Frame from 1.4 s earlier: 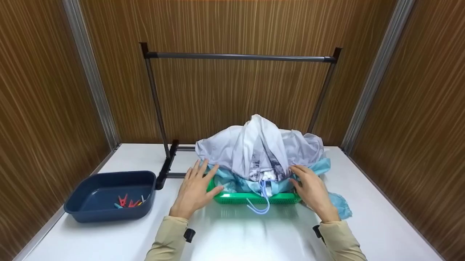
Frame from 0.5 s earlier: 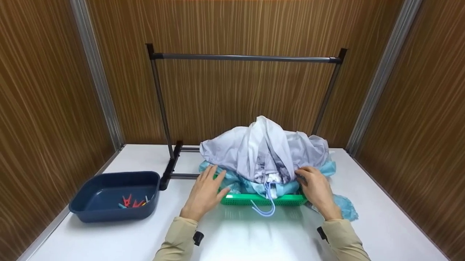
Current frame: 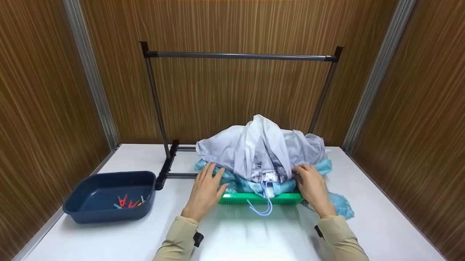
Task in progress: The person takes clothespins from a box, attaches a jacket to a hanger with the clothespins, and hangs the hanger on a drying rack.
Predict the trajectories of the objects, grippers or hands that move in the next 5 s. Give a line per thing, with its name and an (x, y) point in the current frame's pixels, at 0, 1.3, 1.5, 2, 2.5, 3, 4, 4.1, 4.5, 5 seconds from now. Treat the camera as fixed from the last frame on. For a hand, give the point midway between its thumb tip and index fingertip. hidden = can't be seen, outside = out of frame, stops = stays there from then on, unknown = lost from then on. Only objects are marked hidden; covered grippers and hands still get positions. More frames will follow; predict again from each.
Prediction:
lavender jacket on a blue hanger: (262, 151) (259, 145) (260, 144) (259, 145) (258, 146) (258, 145) (258, 145) (259, 145) (261, 139) (261, 137)
left hand: (230, 175) (230, 155) (229, 152) (227, 148) (226, 148) (223, 147) (221, 146) (219, 146) (218, 154) (222, 168)
right hand: (298, 171) (298, 156) (301, 153) (305, 153) (305, 150) (308, 150) (314, 152) (316, 151) (325, 147) (327, 146)

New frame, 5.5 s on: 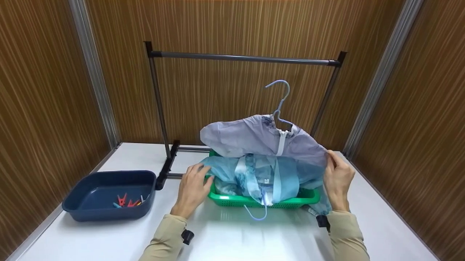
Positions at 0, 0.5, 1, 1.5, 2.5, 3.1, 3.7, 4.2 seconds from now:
left hand: (217, 170) (199, 169) (174, 172) (151, 181) (142, 196) (138, 195) stops

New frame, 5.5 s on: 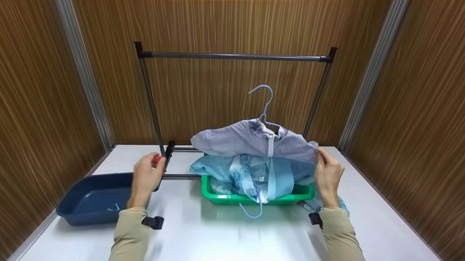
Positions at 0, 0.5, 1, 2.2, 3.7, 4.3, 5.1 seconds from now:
red clothespin: (158, 160) (194, 152) (220, 144) (268, 132) (295, 136) (292, 134) (289, 132)
left hand: (167, 155) (201, 145) (226, 142) (274, 130) (295, 134) (293, 132) (286, 130)

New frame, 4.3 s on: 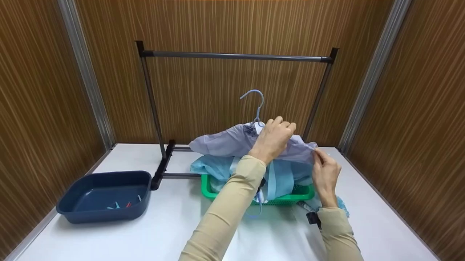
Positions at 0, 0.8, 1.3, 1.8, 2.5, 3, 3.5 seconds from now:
left hand: (293, 132) (286, 130) (276, 134) (256, 142) (238, 157) (230, 161) (218, 160)

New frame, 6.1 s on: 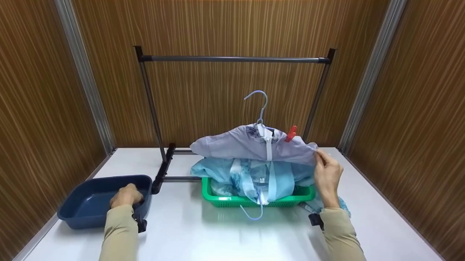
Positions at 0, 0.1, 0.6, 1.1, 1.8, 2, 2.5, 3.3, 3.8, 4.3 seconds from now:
pale gray clothespin: hidden hidden hidden hidden hidden hidden hidden (166, 157) (186, 151) (196, 141)
left hand: (143, 193) (142, 193) (142, 195) (146, 192) (144, 177) (146, 171) (144, 161) (171, 152) (190, 148) (201, 139)

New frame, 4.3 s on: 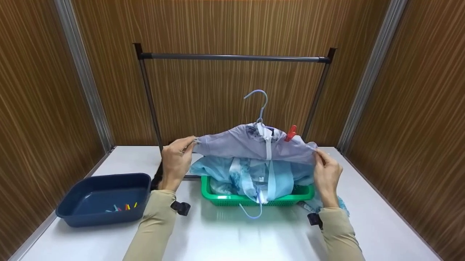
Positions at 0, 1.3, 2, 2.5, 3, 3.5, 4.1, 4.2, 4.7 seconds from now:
pale gray clothespin: (196, 140) (221, 130) (225, 128) (227, 131) (228, 133) (228, 128) (223, 123) stops
left hand: (200, 138) (223, 126) (227, 124) (231, 127) (232, 127) (226, 133) (219, 133) (219, 134) (213, 133)

